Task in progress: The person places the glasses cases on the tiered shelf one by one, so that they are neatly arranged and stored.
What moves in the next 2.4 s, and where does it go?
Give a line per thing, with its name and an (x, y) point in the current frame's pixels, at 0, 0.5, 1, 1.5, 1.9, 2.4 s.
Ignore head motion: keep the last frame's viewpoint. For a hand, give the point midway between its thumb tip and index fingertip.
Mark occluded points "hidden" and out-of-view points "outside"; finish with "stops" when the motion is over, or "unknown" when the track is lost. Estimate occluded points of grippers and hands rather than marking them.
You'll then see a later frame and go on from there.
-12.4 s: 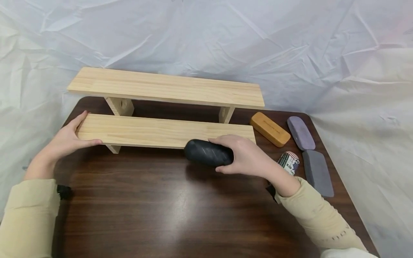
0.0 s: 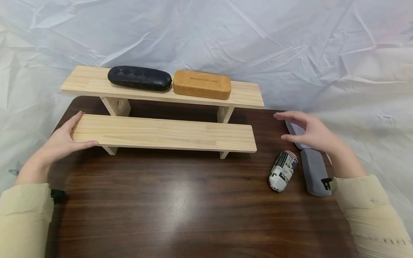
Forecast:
right hand: (281, 127) (285, 146) (288, 162) (290, 165) stops

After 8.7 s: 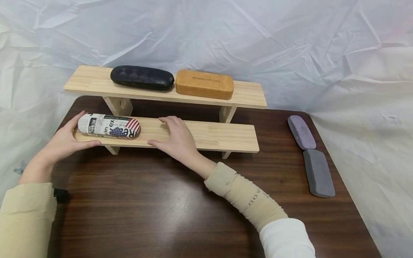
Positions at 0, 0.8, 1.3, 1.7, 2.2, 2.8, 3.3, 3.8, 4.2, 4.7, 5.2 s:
right hand: (153, 130) (196, 135) (226, 134) (254, 132) (286, 131) (309, 132) (312, 136) stops

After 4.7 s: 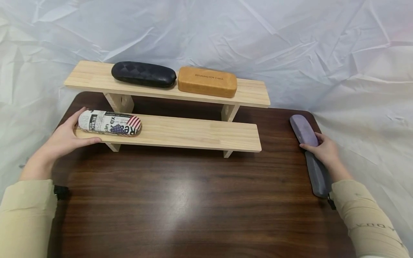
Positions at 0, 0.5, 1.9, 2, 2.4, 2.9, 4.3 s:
lavender glasses case: (304, 132) (304, 132) (292, 134) (288, 135) (272, 138) (245, 139) (185, 134)
right hand: (313, 138) (315, 137) (305, 141) (302, 142) (288, 145) (260, 144) (199, 135)

